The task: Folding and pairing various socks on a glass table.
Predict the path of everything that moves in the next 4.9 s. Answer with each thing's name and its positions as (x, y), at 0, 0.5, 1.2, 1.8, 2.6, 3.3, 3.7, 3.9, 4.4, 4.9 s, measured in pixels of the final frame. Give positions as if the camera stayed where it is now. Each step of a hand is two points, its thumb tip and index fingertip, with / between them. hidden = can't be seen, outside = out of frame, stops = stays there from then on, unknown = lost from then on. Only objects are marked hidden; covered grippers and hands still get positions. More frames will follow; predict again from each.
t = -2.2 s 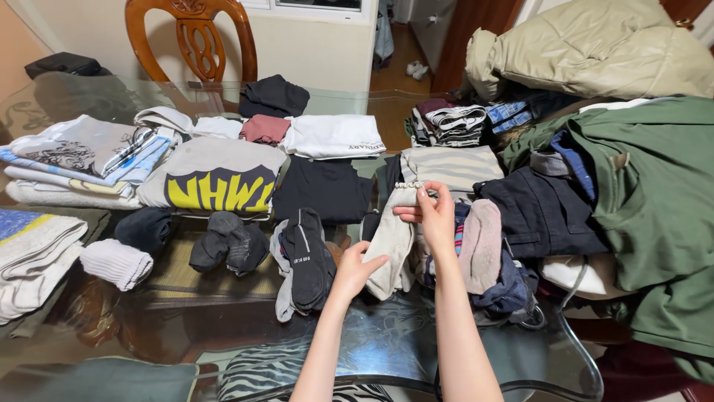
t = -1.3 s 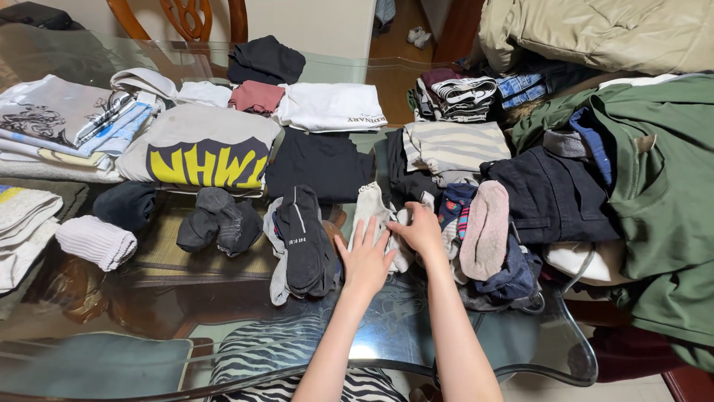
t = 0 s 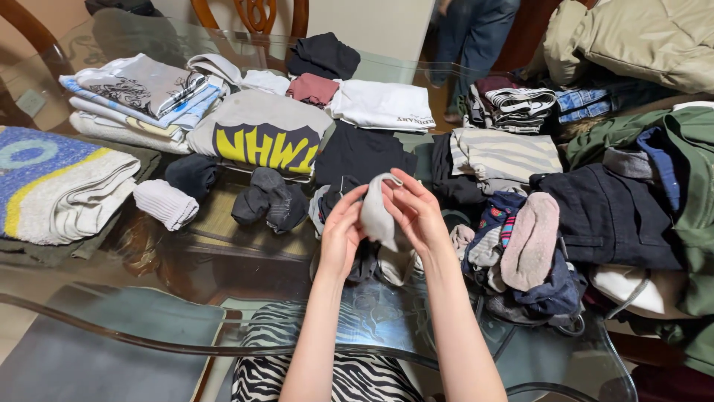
light grey ankle sock: (380, 212) (359, 207) (333, 211) (325, 204) (353, 217) stops
pale pink sock: (530, 241) (530, 241) (530, 241) (530, 241) (545, 233) (465, 188) (404, 222) (401, 219) (387, 218) (397, 215)
left hand: (359, 211)/(361, 187) (330, 190)/(338, 207) (350, 248)/(341, 221) (350, 237)/(333, 205) (499, 248)/(497, 228) (469, 222)/(460, 193) (401, 216)/(396, 201) (398, 217)/(395, 206) (358, 188)/(362, 187) (366, 212)/(357, 191)
right hand: (399, 191)/(394, 172) (385, 201)/(389, 203) (349, 196)/(353, 173) (343, 207)/(338, 175) (506, 206)/(522, 186) (478, 192)/(476, 184) (428, 198)/(418, 185) (422, 192)/(414, 194) (399, 216)/(395, 207) (433, 194)/(435, 181)

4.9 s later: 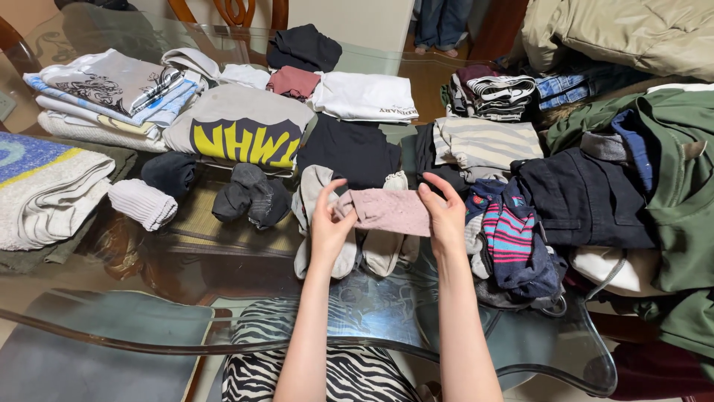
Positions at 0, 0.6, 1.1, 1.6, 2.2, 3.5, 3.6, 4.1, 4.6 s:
pale pink sock: (386, 211) (388, 202) (417, 188) (411, 204) (405, 201) (404, 211) (404, 211) (403, 213) (406, 195)
pale pink sock: (449, 230) (449, 230) (449, 230) (449, 230) (446, 228) (361, 196) (344, 197) (357, 208) (378, 207)
left hand: (353, 209)/(344, 187) (332, 218)/(334, 207) (383, 190)/(392, 170) (402, 206)/(395, 184) (421, 231)/(423, 214) (348, 195)/(354, 198) (334, 188)/(341, 187) (368, 204)/(368, 201) (374, 193)/(374, 187)
right hand: (421, 189)/(423, 176) (433, 184)/(435, 183) (431, 193)/(434, 190) (394, 253)/(388, 234) (444, 224)/(444, 217) (432, 195)/(436, 182) (416, 206)/(417, 196) (409, 199)/(418, 188) (403, 196)/(407, 188)

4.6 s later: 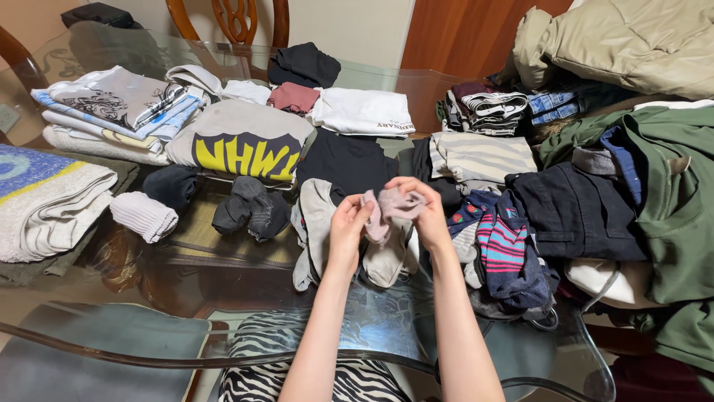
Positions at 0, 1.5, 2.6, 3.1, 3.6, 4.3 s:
pale pink sock: (402, 205) (375, 202) (381, 230) (379, 230) (319, 205) (250, 250)
pale pink sock: (374, 218) (352, 213) (381, 230) (379, 230) (318, 205) (249, 250)
left hand: (370, 204)/(370, 198) (379, 218)/(371, 198) (357, 225)/(366, 222) (360, 217)/(368, 208) (316, 210)/(306, 207) (223, 246)/(216, 244)
right hand: (398, 207)/(402, 199) (379, 213)/(381, 207) (404, 202)/(387, 208) (403, 198)/(386, 197) (331, 217)/(345, 177) (270, 250)/(266, 236)

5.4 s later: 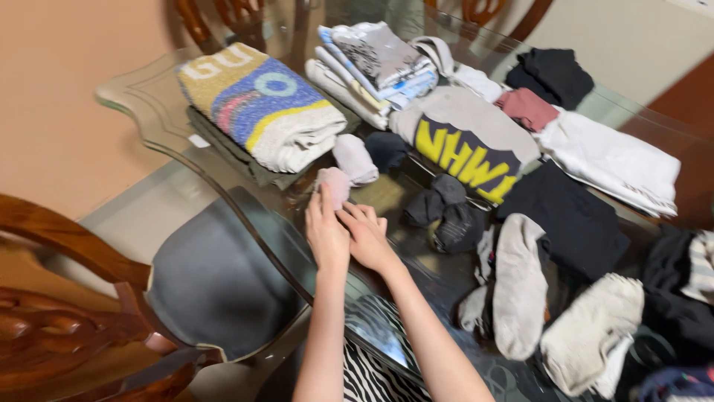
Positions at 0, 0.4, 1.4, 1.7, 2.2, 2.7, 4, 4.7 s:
pale pink sock: (332, 188) (333, 184) (308, 168) stops
pale pink sock: (332, 188) (333, 184) (308, 168) stops
navy socks with pink and blue stripes: (678, 385) (678, 385) (678, 385) outside outside (563, 267) (525, 267) (528, 250)
left hand: (336, 215)/(324, 183) (332, 210)/(316, 184) (621, 324)/(634, 282) (646, 380)/(665, 352) (677, 387)/(678, 356) (552, 258)/(573, 250) (466, 246)/(455, 211) (511, 236)/(509, 229)
right hand: (341, 235)/(337, 210) (333, 213)/(341, 192) (630, 308)/(627, 297) outside outside (621, 294)/(624, 279) (622, 291)/(649, 268) (553, 292)/(656, 266)

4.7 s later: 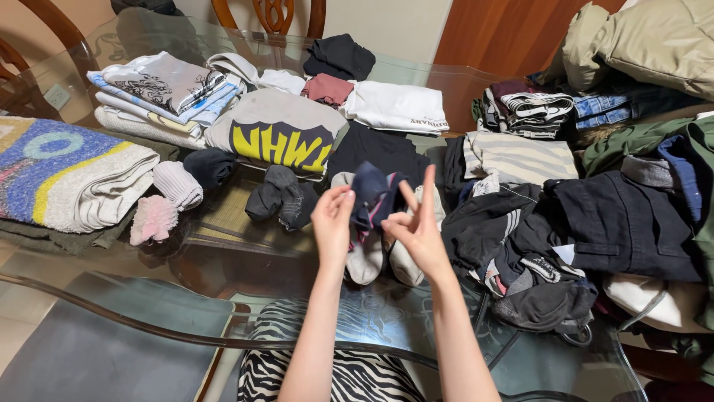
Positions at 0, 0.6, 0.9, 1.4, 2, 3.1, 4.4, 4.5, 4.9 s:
navy socks with pink and blue stripes: (374, 199) (372, 211) (375, 211) (372, 217) (376, 222) (376, 198) (370, 227) (372, 227) (387, 209)
left hand: (347, 194)/(346, 189) (377, 223)/(372, 205) (360, 220)/(353, 206) (342, 219)/(348, 207) (351, 215)/(361, 208) (362, 216)/(354, 187) (367, 224)/(367, 209) (347, 218)/(348, 208) (353, 207)/(355, 201)
right hand: (388, 222)/(439, 169) (377, 216)/(397, 189) (390, 209)/(397, 201) (391, 200)/(391, 198) (397, 198)/(388, 201) (396, 210)/(388, 198) (386, 206)/(389, 203) (394, 197)/(395, 197) (407, 187)/(411, 186)

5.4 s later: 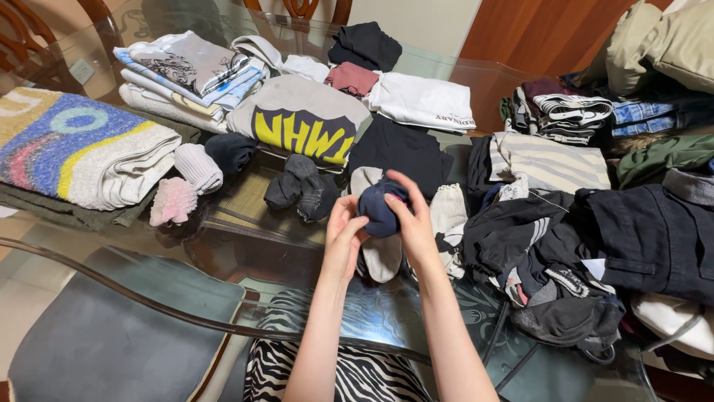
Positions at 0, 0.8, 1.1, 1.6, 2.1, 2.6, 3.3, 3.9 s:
navy socks with pink and blue stripes: (383, 208) (294, 238) (293, 231) (298, 217) (292, 223) stops
black sock: (502, 230) (502, 230) (502, 230) (502, 230) (526, 217) (557, 232) (558, 234) (471, 238)
left hand: (363, 219)/(358, 200) (288, 234)/(274, 222) (282, 226)/(286, 221) (303, 216)/(297, 205) (462, 244)/(464, 225) (518, 267)/(520, 235) (517, 268)/(519, 244) (420, 196)/(425, 178)
right hand: (388, 198)/(395, 174) (306, 211)/(317, 210) (298, 227)/(296, 219) (318, 220)/(313, 206) (470, 233)/(479, 223) (528, 248)/(534, 243) (557, 230)/(565, 232) (513, 216)/(475, 202)

